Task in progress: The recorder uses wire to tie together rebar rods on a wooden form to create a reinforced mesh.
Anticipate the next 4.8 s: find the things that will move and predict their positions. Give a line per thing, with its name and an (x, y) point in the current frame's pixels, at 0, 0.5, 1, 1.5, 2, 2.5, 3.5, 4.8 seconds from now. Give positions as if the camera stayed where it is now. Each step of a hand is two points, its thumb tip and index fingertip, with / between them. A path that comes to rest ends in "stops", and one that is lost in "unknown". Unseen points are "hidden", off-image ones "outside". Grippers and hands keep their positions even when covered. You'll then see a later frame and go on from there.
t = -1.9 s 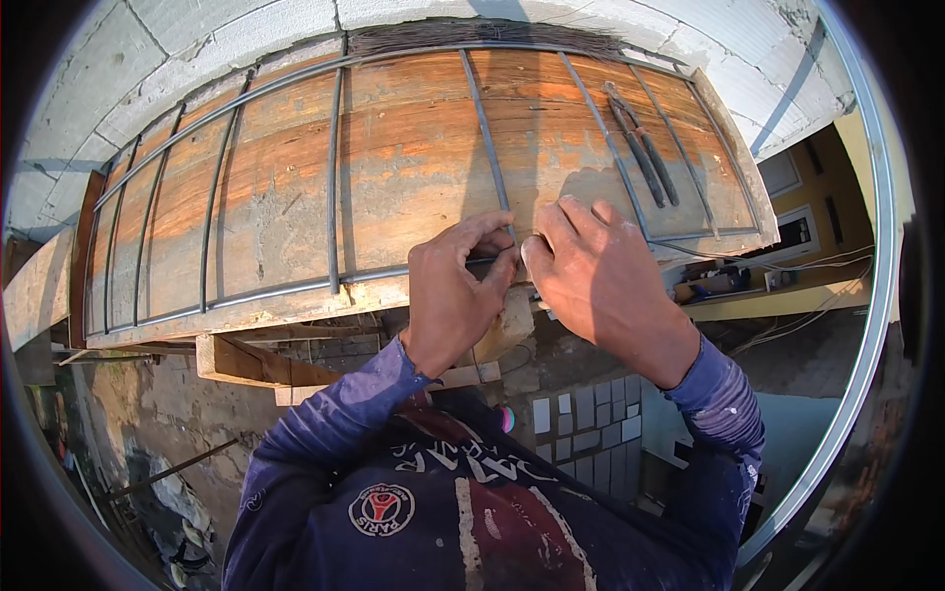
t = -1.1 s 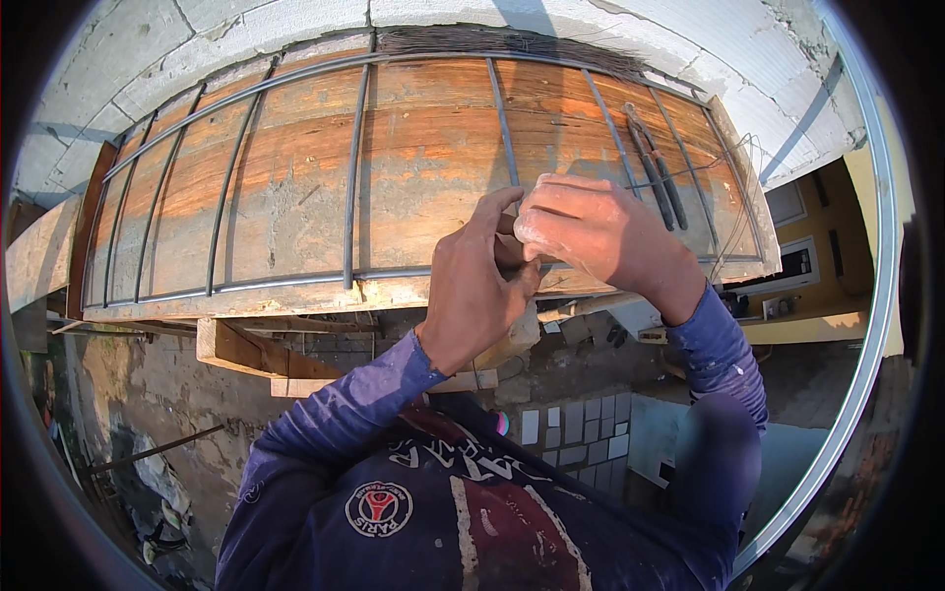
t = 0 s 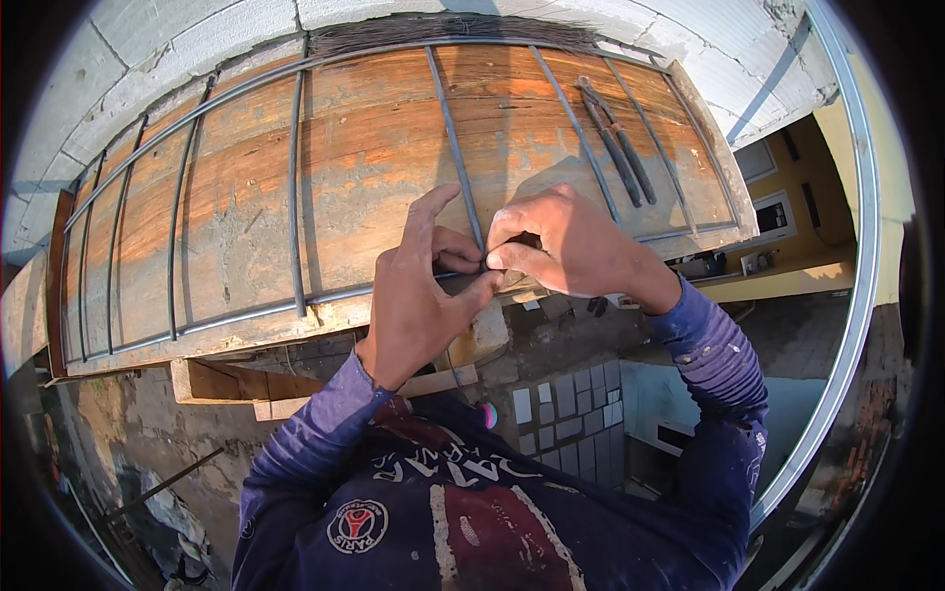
steel tie-wire pincers with black and orange handles: (614, 139) (607, 129) (613, 136) (563, 200) (546, 208) (559, 248) (569, 220) (498, 163)
length of thin tie wire: (492, 266) (505, 254) (511, 257) (494, 267) (488, 265) (489, 265) (484, 258) (433, 252)
left hand: (495, 280)/(458, 188) (493, 283)/(450, 196) (498, 285)/(455, 199) (500, 288)/(461, 201) (501, 290)/(464, 201) (494, 293)/(470, 207) (472, 272)/(471, 244) (415, 271)/(425, 218)
right hand: (496, 258)/(503, 249) (598, 157)/(616, 133) (663, 158)/(666, 139) (583, 183)/(585, 173) (582, 188)/(591, 181) (613, 228)/(601, 206) (618, 219)/(623, 177) (515, 99)/(517, 100)

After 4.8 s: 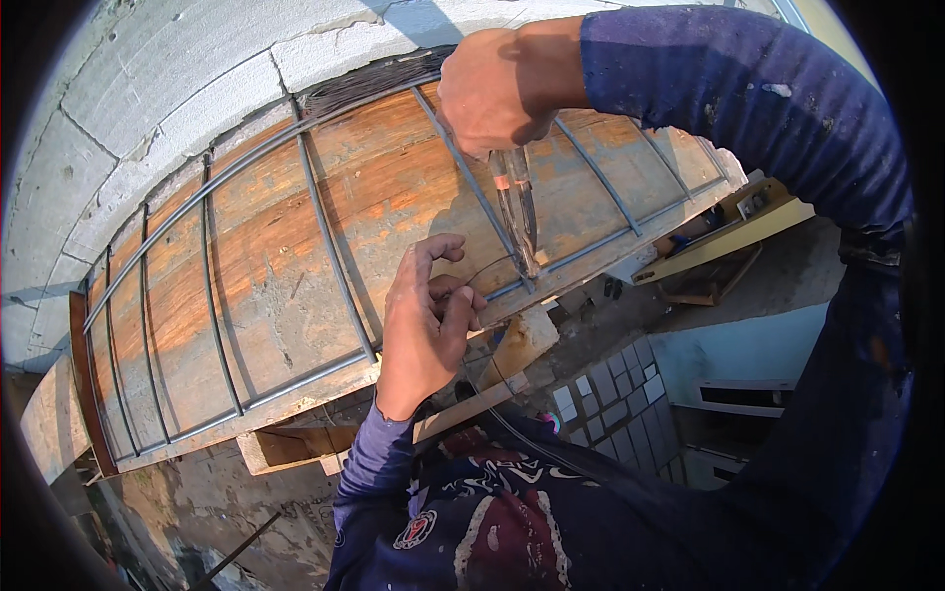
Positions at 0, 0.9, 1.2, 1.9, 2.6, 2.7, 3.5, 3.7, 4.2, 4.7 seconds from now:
steel tie-wire pincers with black and orange handles: (511, 185) (589, 216) (577, 206) (581, 205) (587, 210) (594, 209) (585, 221) (562, 202) (575, 201) (609, 242)
length of thin tie wire: (475, 278) (490, 259) (489, 259) (488, 261) (487, 260) (486, 256) (458, 289) (446, 307) (462, 280) (482, 253)
left hand: (463, 299)/(461, 249) (483, 265)/(484, 235) (478, 269)/(481, 240) (479, 271)/(482, 241) (475, 263)/(481, 238) (478, 263)/(484, 239) (468, 309)/(450, 242) (443, 339)/(437, 283) (459, 308)/(461, 279) (476, 275)/(479, 256)
right hand: (511, 122)/(513, 123) (622, 206)/(628, 186) (603, 188)/(600, 174) (609, 171)/(595, 161) (611, 178)/(618, 158) (621, 192)/(628, 169) (612, 189)/(601, 166) (569, 157)/(570, 139) (598, 153)/(599, 147) (651, 245)/(630, 228)

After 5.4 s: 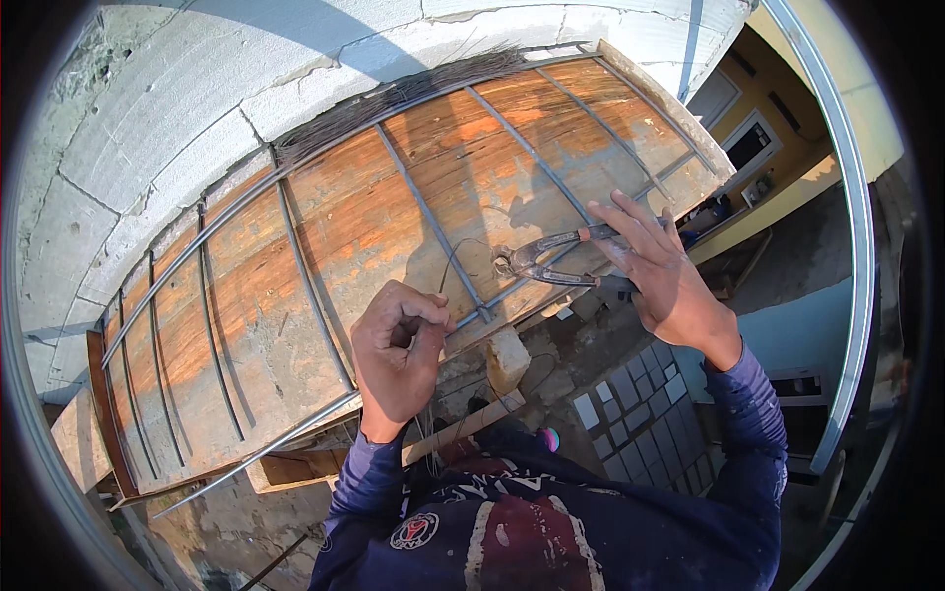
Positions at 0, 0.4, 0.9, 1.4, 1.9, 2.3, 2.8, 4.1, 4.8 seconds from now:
steel tie-wire pincers with black and orange handles: (579, 257) (574, 270) (560, 194) (492, 198) (502, 219) (572, 172) (469, 143) stops
length of thin tie wire: (442, 288) (408, 283) (417, 317) (352, 308) (424, 309) (347, 302) (407, 290) (573, 350) hidden
left hand: (434, 314)/(438, 314) (403, 305)/(406, 316) (409, 342)/(402, 362) (350, 330)/(335, 350) (428, 324)/(437, 336) (342, 324)/(360, 344) (409, 306)/(426, 319) (527, 399)/(537, 378) (206, 496)/(203, 491)
right hand: (638, 288)/(598, 253) (642, 282)/(596, 245) (608, 215)/(583, 176) (552, 217)/(540, 187) (569, 212)/(562, 202) (627, 168)/(609, 143) (482, 151)/(501, 160) (636, 276)/(619, 283) (655, 168)/(643, 176)

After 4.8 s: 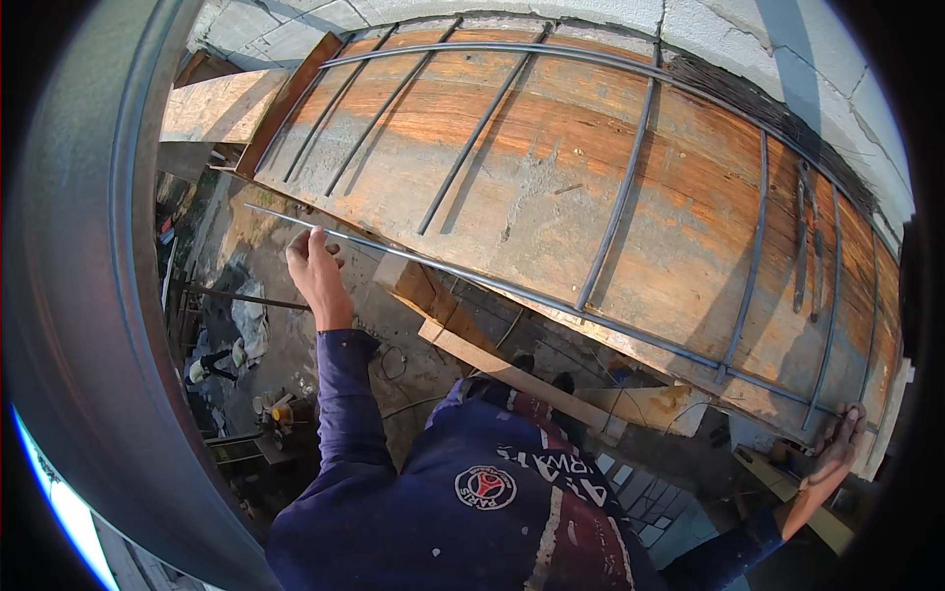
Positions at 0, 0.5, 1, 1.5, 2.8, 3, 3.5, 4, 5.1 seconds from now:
long steel rebar rod: (579, 312) (582, 306) (588, 301) (577, 298) (566, 294) (591, 302) (585, 300) (587, 297) (621, 313)
left hand: (322, 233)/(322, 227) (342, 205)/(342, 221) (364, 197)/(358, 194) (391, 218)/(399, 204) (384, 226)/(392, 209) (401, 227)/(408, 208) (404, 233)/(406, 214) (408, 230)/(406, 213) (697, 508)/(739, 485)
right hand: (858, 411)/(848, 404) (845, 412)/(836, 407) (839, 429)/(833, 428) (838, 423)/(832, 419) (839, 423)/(831, 416) (839, 433)/(836, 424) (845, 430)/(845, 420) (845, 424)/(842, 415) (750, 490)/(740, 486)

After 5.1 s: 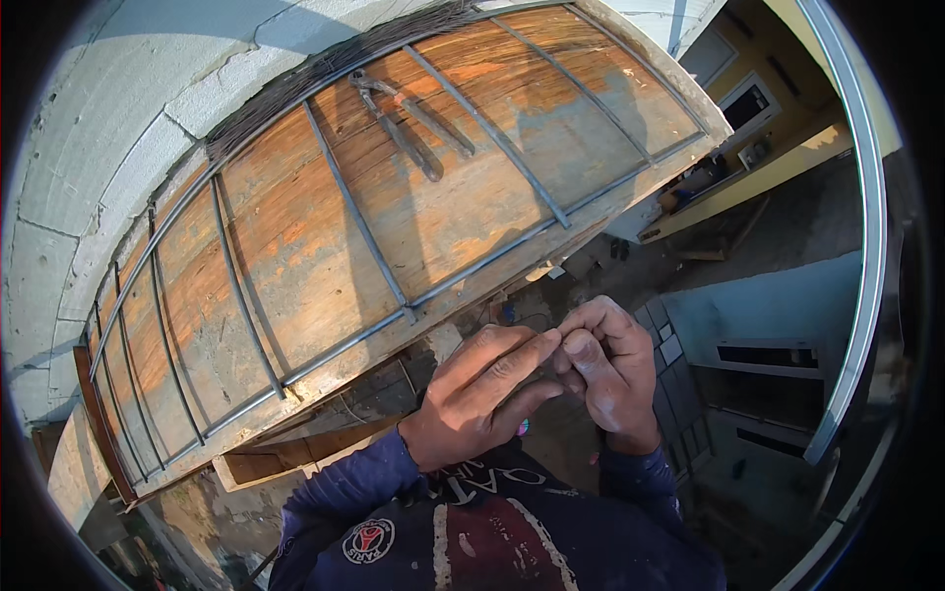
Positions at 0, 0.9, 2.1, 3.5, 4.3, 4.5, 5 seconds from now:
length of thin tie wire: (561, 343) (532, 393) (629, 390) (616, 260) (597, 238) (597, 237) (589, 234)
left hand: (554, 393)/(553, 345) (530, 369)/(532, 370) (387, 151)/(473, 146) (554, 187)/(579, 179) (563, 176)/(583, 177) (542, 181)/(583, 182) (556, 197)/(569, 186)
right hand: (574, 332)/(569, 333) (542, 410)/(540, 405) (684, 438)/(665, 425) (626, 276)/(629, 278) (590, 278)/(602, 265) (602, 268)/(611, 253) (599, 253)/(607, 251)

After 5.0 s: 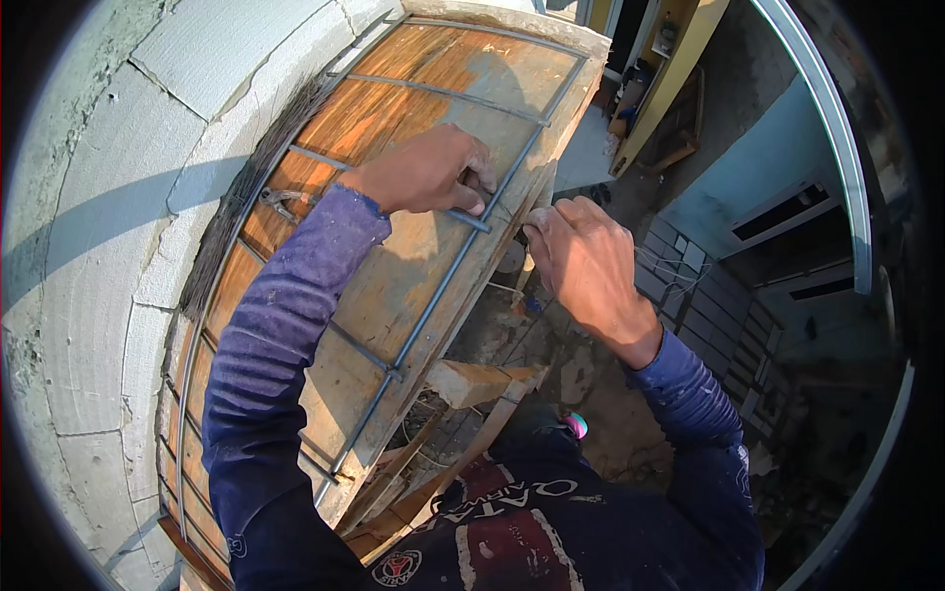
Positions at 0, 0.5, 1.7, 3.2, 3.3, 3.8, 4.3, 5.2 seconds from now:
steel tie-wire pincers with black and orange handles: (292, 204) (292, 204) (292, 204) (292, 204) (292, 204) (292, 204) (297, 192) (499, 139)
length of thin tie wire: (520, 222) (495, 238) (494, 243) (499, 191) (506, 191) (549, 197) (557, 196) (573, 193)
left hand: (475, 205)/(482, 189) (469, 205)/(471, 197) (476, 226)/(478, 188) (486, 228)/(489, 159) (490, 225)/(463, 122) (481, 226)/(466, 137) (489, 224)/(485, 165) (491, 223)/(449, 119)
right hand: (534, 235)/(542, 228) (505, 243)/(512, 242) (489, 245)/(502, 251) (519, 179)/(498, 165) (530, 188)/(514, 172) (389, 174)/(385, 154) (305, 205)/(318, 191) (527, 104)/(533, 88)

